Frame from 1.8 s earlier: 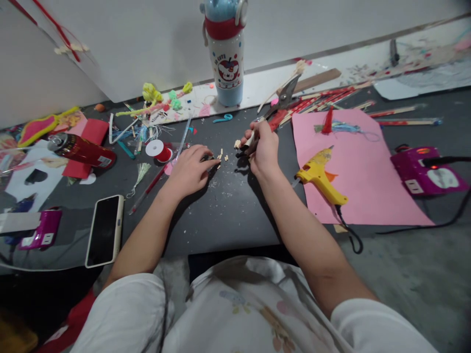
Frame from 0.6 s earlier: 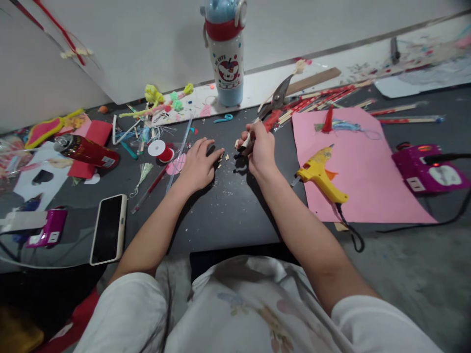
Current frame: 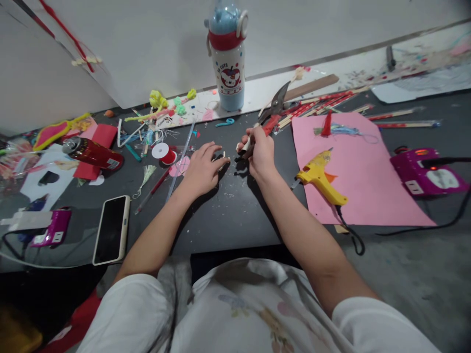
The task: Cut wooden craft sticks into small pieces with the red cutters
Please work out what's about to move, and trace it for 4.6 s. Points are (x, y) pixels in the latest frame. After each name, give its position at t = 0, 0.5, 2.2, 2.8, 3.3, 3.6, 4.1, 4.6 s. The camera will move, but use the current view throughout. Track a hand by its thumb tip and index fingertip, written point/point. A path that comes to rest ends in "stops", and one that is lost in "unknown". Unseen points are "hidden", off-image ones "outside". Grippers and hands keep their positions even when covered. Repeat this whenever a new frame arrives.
red-handled cutters: (269, 120) (233, 140) (221, 140) (225, 138) (218, 140) (214, 143) (196, 156) (191, 169)
short thin wooden stick: (223, 155) (216, 157) (186, 144) (135, 133) (141, 133) (145, 134) (154, 135) (162, 147)
left hand: (215, 170)/(229, 161) (213, 160)/(219, 153) (190, 145)/(194, 149) (134, 140)/(133, 140) (144, 139)/(132, 136) (137, 140)/(130, 139) (155, 140)/(157, 141) (164, 153)/(169, 147)
right hand: (250, 125)/(248, 133) (224, 149)/(226, 158) (219, 148)/(223, 159) (222, 145)/(225, 154) (215, 148)/(219, 162) (214, 149)/(218, 165) (203, 164)/(207, 172) (198, 176)/(205, 181)

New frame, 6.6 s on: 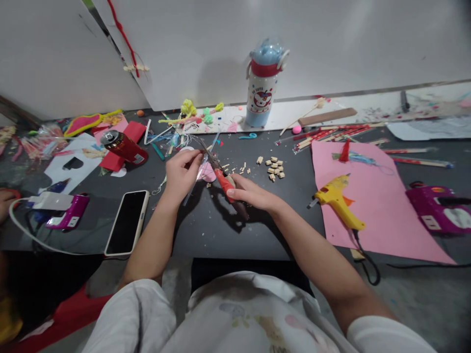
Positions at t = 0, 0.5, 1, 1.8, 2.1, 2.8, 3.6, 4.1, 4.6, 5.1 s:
red-handled cutters: hidden hidden (220, 167) (223, 167) (223, 167) (222, 170) (216, 176) stops
left hand: (202, 155)/(205, 156) (203, 155)/(203, 156) (228, 177)/(228, 163) (234, 187)/(229, 159) (234, 189)/(228, 161) (201, 154)/(198, 144) (194, 156)/(196, 153) (196, 157)/(196, 160) (198, 155)/(198, 160) (196, 159)/(198, 161)

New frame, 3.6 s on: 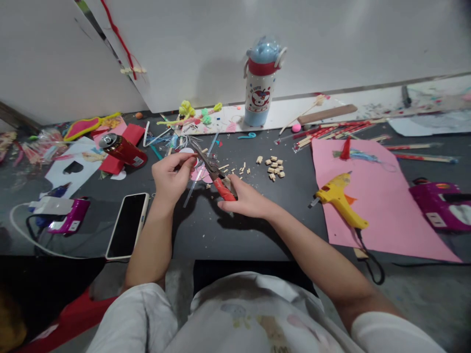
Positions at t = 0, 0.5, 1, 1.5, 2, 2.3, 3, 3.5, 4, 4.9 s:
left hand: (193, 158)/(195, 155) (194, 159)/(195, 162) (196, 157)/(197, 161) (195, 161)/(197, 162) (193, 161)/(195, 163) (196, 159)/(197, 160) (195, 161)/(196, 166) (200, 163)/(202, 158) (195, 161)/(196, 164) (197, 163)/(200, 162)

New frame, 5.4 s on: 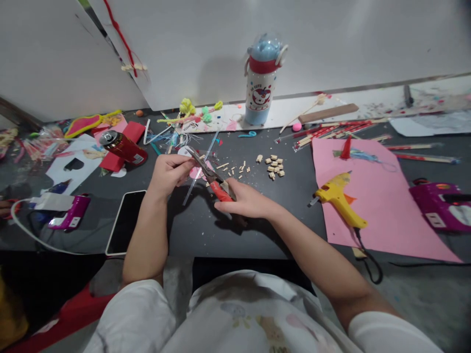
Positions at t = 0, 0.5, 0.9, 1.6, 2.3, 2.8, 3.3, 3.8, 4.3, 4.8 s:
red-handled cutters: (213, 180) (213, 178) (220, 167) (220, 166) (224, 162) (222, 164) (218, 169) (213, 174) stops
short thin wooden stick: (198, 160) (199, 158) (203, 152) (205, 145) (209, 142) (206, 144) (200, 148) (194, 152) stops
left hand: (195, 164)/(197, 166) (197, 160)/(197, 165) (210, 159)/(214, 158) (234, 184)/(232, 169) (215, 165)/(227, 162) (212, 165)/(214, 157) (194, 161)/(193, 150) (199, 158)/(198, 153) (197, 157)/(198, 154) (195, 158)/(201, 159)
right hand: (215, 206)/(228, 196) (214, 200)/(229, 196) (216, 189)/(226, 185) (220, 198)/(222, 173) (218, 188)/(222, 182) (218, 188)/(227, 185) unknown

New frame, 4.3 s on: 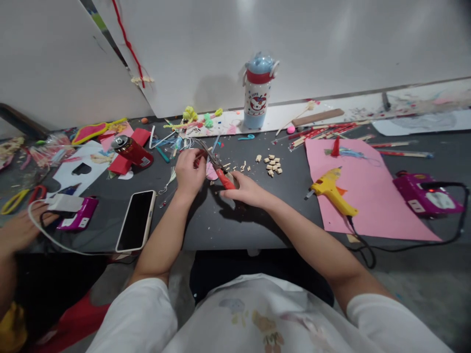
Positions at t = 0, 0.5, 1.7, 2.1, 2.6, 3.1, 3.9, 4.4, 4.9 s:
red-handled cutters: (219, 171) (219, 171) (226, 162) (223, 161) (222, 162) (220, 166) (217, 171) (217, 171) (224, 161)
short thin wooden stick: (202, 152) (203, 152) (211, 146) (210, 146) (208, 148) (208, 149) (206, 152) (207, 153) (211, 145)
left hand: (203, 157)/(203, 154) (202, 157)/(207, 158) (216, 157)/(216, 154) (238, 176)/(237, 166) (237, 178)/(235, 168) (219, 162)/(218, 151) (201, 155)/(204, 158) (204, 153)/(204, 159) (233, 175)/(236, 167)
right hand: (220, 193)/(229, 184) (223, 195)/(233, 186) (223, 183)/(232, 181) (222, 188)/(223, 177) (223, 189)/(223, 173) (220, 189)/(226, 182) (221, 195)/(227, 183) (221, 195)/(229, 187) (222, 185)/(224, 177)

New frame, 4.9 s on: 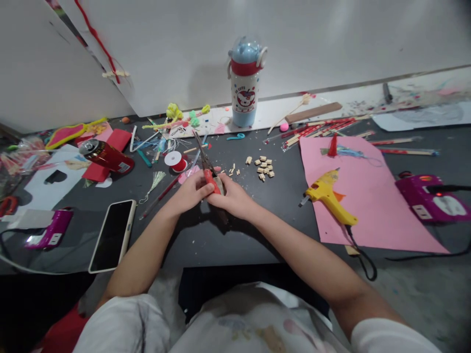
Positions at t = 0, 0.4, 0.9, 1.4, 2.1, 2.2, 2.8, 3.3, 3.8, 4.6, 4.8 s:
red-handled cutters: (207, 168) (206, 168) (205, 168) (205, 170) (201, 178) (201, 178) (200, 180) (200, 178) (200, 175) (204, 170) (203, 170)
left hand: (214, 186)/(222, 173) (215, 184)/(219, 176) (215, 185)/(220, 174) (185, 157)/(188, 152) (180, 166)/(184, 167) (180, 167)/(184, 168) (180, 164)/(183, 165) (182, 162)/(181, 177) (184, 159)/(185, 166) (214, 184)/(217, 176) (214, 183)/(217, 176)
right hand: (204, 196)/(209, 185) (205, 195)/(210, 173) (205, 196)/(210, 176) (203, 196)/(215, 190) (202, 207)/(216, 195) (202, 207)/(216, 196) (203, 209)/(215, 194) (202, 209)/(215, 197) (201, 202)/(214, 194) (204, 196)/(208, 176) (205, 196)/(208, 177)

